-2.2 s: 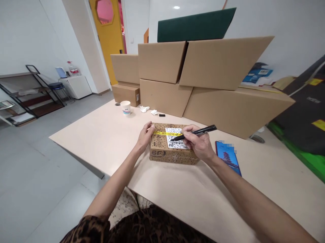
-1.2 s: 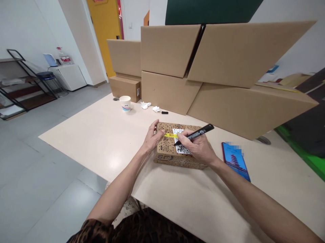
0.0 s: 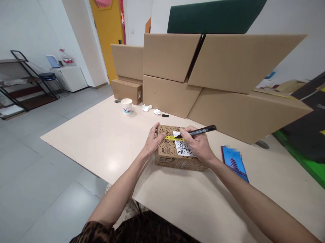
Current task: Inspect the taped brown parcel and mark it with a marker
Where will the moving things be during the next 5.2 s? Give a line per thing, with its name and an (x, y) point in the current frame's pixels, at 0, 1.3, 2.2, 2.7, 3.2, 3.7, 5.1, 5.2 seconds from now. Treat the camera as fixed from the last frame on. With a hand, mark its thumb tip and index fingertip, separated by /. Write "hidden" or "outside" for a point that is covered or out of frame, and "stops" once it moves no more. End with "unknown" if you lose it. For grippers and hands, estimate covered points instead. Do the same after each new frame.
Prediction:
taped brown speckled parcel: (179, 148) (179, 147) (181, 147) (182, 146) (183, 146) (178, 141) (177, 131) (178, 132)
black marker: (196, 132) (193, 130) (202, 130) (214, 127) hidden hidden (223, 141) (223, 141)
left hand: (165, 132)/(158, 123) (165, 132)/(158, 123) (165, 132)/(158, 123) (165, 131)/(158, 122) (164, 130)/(156, 121) (158, 129)/(157, 120) (158, 131)/(156, 127) (158, 131)/(156, 127)
right hand: (177, 129)/(182, 138) (178, 128)/(184, 137) (184, 129)/(191, 137) (196, 122)/(198, 131) (207, 159)/(199, 153) (211, 145)/(202, 140) (218, 151)/(224, 146) (221, 154)/(233, 149)

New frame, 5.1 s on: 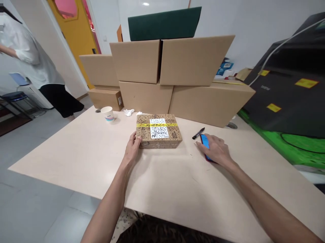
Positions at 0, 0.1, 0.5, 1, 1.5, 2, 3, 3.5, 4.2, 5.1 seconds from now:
taped brown speckled parcel: (158, 131) (160, 131) (160, 133) (161, 134) (158, 134) (153, 135) (162, 135) stops
smartphone with blue screen: (207, 146) (210, 147) (209, 147) (206, 144) (179, 133) (159, 133) (193, 133) (208, 144) (205, 143) (209, 146)
right hand: (198, 141)/(203, 136) (202, 143)/(210, 137) (201, 147)/(217, 139) (199, 148)/(206, 146) (177, 135)/(179, 134) (154, 134)/(159, 131) (199, 132)/(197, 137) (210, 138)/(215, 147) (200, 149)/(212, 141) (191, 137)/(187, 140)

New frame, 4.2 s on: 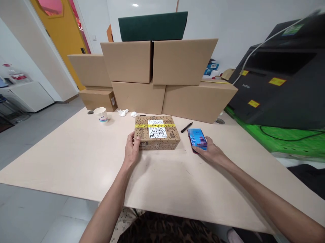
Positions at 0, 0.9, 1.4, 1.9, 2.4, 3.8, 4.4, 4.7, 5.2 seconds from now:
taped brown speckled parcel: (156, 132) (157, 133) (154, 129) (152, 129) (153, 130) (158, 138) (162, 144) (160, 160) (162, 140)
left hand: (138, 136)/(137, 132) (138, 136)/(138, 132) (130, 134)/(130, 127) (123, 133)/(122, 124) unknown
right hand: (193, 145)/(204, 137) (185, 134)/(181, 137) (184, 120)/(172, 124) (184, 116)/(171, 118) (176, 122)/(167, 124) (186, 124)/(181, 129) (196, 135)/(185, 141) (187, 139)/(177, 144) (205, 128)/(190, 128)

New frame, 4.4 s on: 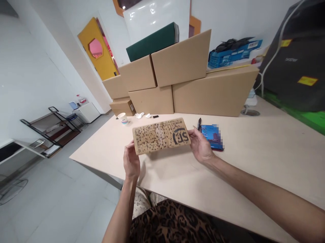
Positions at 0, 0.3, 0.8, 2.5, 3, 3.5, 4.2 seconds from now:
taped brown speckled parcel: (161, 136) (162, 151) (160, 132) (175, 145) (170, 140) (162, 138) (163, 134)
left hand: (127, 147)/(134, 144) (133, 148)/(139, 145) (136, 145)/(134, 135) (158, 146)/(159, 135) (149, 149)/(149, 133) (145, 139)/(149, 130) (152, 149)/(147, 132)
right hand: (194, 127)/(187, 135) (186, 132)/(181, 138) (199, 119)/(187, 121) (185, 128)/(178, 131) (196, 123)/(182, 120) (189, 125)/(179, 124) (190, 127)/(181, 127)

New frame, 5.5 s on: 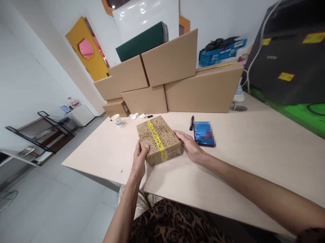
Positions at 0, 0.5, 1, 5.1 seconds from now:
taped brown speckled parcel: (159, 140) (152, 135) (160, 145) (158, 147)
left hand: (149, 144)/(145, 136) (135, 145)/(138, 139) (131, 149)/(140, 149) (143, 166)/(135, 147)

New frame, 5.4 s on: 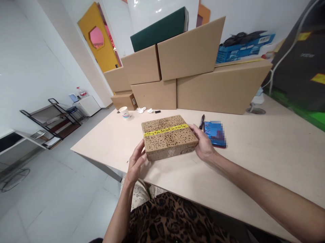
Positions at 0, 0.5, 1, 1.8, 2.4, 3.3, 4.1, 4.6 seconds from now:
taped brown speckled parcel: (169, 137) (163, 132) (165, 138) (163, 134) (167, 151) (163, 137) (176, 126) (157, 128)
left hand: (145, 154)/(144, 141) (144, 152)/(134, 139) (135, 154)/(139, 150) (139, 158)/(139, 147) (141, 169)/(142, 158) (151, 161)/(142, 144) (177, 167)/(171, 143) (150, 134)/(138, 118)
right hand: (191, 125)/(185, 125) (196, 122)/(188, 125) (195, 125)/(190, 133) (190, 126)/(185, 127) (185, 130)/(188, 138) (186, 130)/(182, 128) unknown

